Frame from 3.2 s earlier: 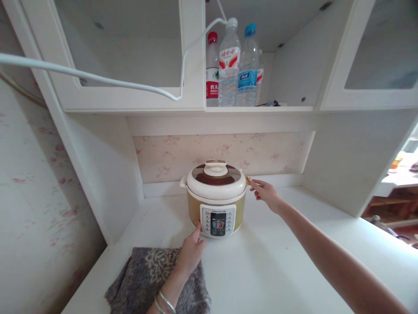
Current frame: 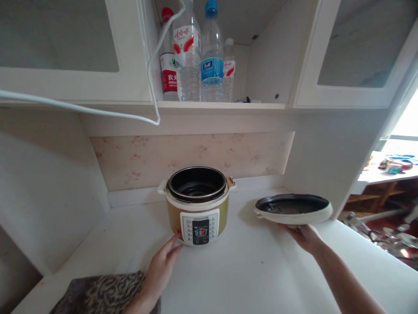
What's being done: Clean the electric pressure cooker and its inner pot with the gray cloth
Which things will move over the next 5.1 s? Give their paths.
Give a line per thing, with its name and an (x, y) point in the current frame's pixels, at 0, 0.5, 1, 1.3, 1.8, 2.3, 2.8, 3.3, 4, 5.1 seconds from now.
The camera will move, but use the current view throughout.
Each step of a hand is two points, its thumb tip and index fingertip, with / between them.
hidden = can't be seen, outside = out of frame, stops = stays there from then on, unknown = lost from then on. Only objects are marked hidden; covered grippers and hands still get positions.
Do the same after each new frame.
white and brown cooker lid: (293, 209) (285, 217) (289, 217) stops
gold inner pot with black interior: (197, 184) (197, 184) (197, 184) (197, 184) (214, 189) (196, 179) (172, 165) (63, 235) (25, 271) (10, 289)
gray patterned cloth: (101, 296) (101, 296) (101, 296) (101, 296) (101, 296) (101, 296) (101, 296) (101, 296) outside (217, 279)
left hand: (178, 248)/(179, 233) (172, 218)/(170, 212) (185, 214)/(183, 209) (182, 187)/(182, 191) (191, 183)/(188, 185) unknown
right hand: (288, 219)/(284, 211) (289, 237)/(291, 231) (286, 236)/(285, 235) (288, 239)/(284, 244) (283, 235)/(281, 244) (285, 238)/(283, 246) (279, 256)/(277, 257) outside outside (185, 255)/(184, 249)

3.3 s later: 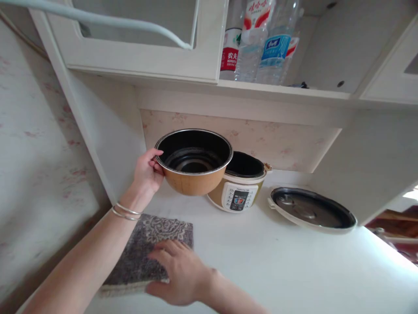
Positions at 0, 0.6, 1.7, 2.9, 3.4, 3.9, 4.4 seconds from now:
gold inner pot with black interior: (194, 161) (148, 185) (149, 194) (151, 192) (154, 192) (157, 193) (157, 193)
gray patterned cloth: (149, 253) (181, 254) (231, 236) (165, 201) (161, 198) (152, 182) (166, 199)
left hand: (162, 152)/(152, 155) (134, 181)/(125, 184) (138, 194)/(134, 199) stops
right hand: (151, 290)/(152, 254) (180, 265)/(172, 246) (221, 211)/(218, 208) (150, 199)/(153, 198) (156, 201)/(154, 197) (156, 196)/(157, 195) (157, 197)/(158, 194)

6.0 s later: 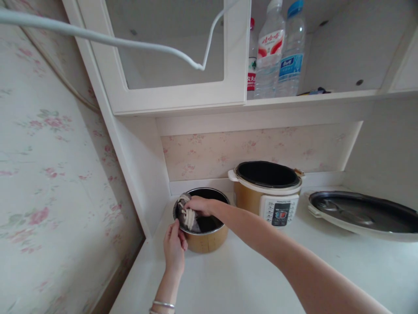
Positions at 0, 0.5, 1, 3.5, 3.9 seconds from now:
gold inner pot with black interior: (202, 220) (198, 219) (204, 219) (212, 212) (212, 210)
gray patterned cloth: (187, 215) (234, 203) (255, 226) (247, 233) (246, 234)
left hand: (178, 220)/(180, 230) (175, 220)/(171, 221) (176, 226)/(180, 217) (203, 232)/(203, 221) (199, 230)/(199, 216)
right hand: (185, 210)/(184, 207) (240, 188)/(237, 184) (259, 232)/(257, 221) (236, 238)/(236, 222) (236, 239)/(235, 221)

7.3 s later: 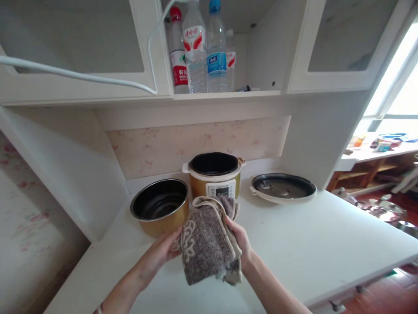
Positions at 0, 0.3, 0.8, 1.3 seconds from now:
gray patterned cloth: (209, 241) (218, 232) (226, 242) (237, 237)
left hand: (179, 227)/(189, 230) (208, 219)/(210, 212) (232, 230)/(228, 222) (237, 221)/(237, 224)
right hand: (222, 220)/(211, 227) (229, 216)/(219, 221) (237, 217)/(232, 211) (253, 206)/(244, 204)

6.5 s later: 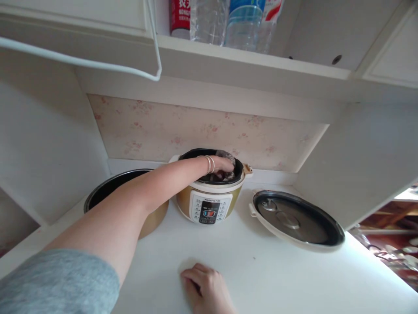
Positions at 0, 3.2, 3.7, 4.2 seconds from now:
gold inner pot with black interior: (118, 194) (118, 208) (123, 145) (208, 142)
gray patterned cloth: (223, 166) outside stops
right hand: (189, 279)/(180, 285) (150, 203)/(151, 203) (171, 147)/(170, 145) (245, 138)/(239, 141)

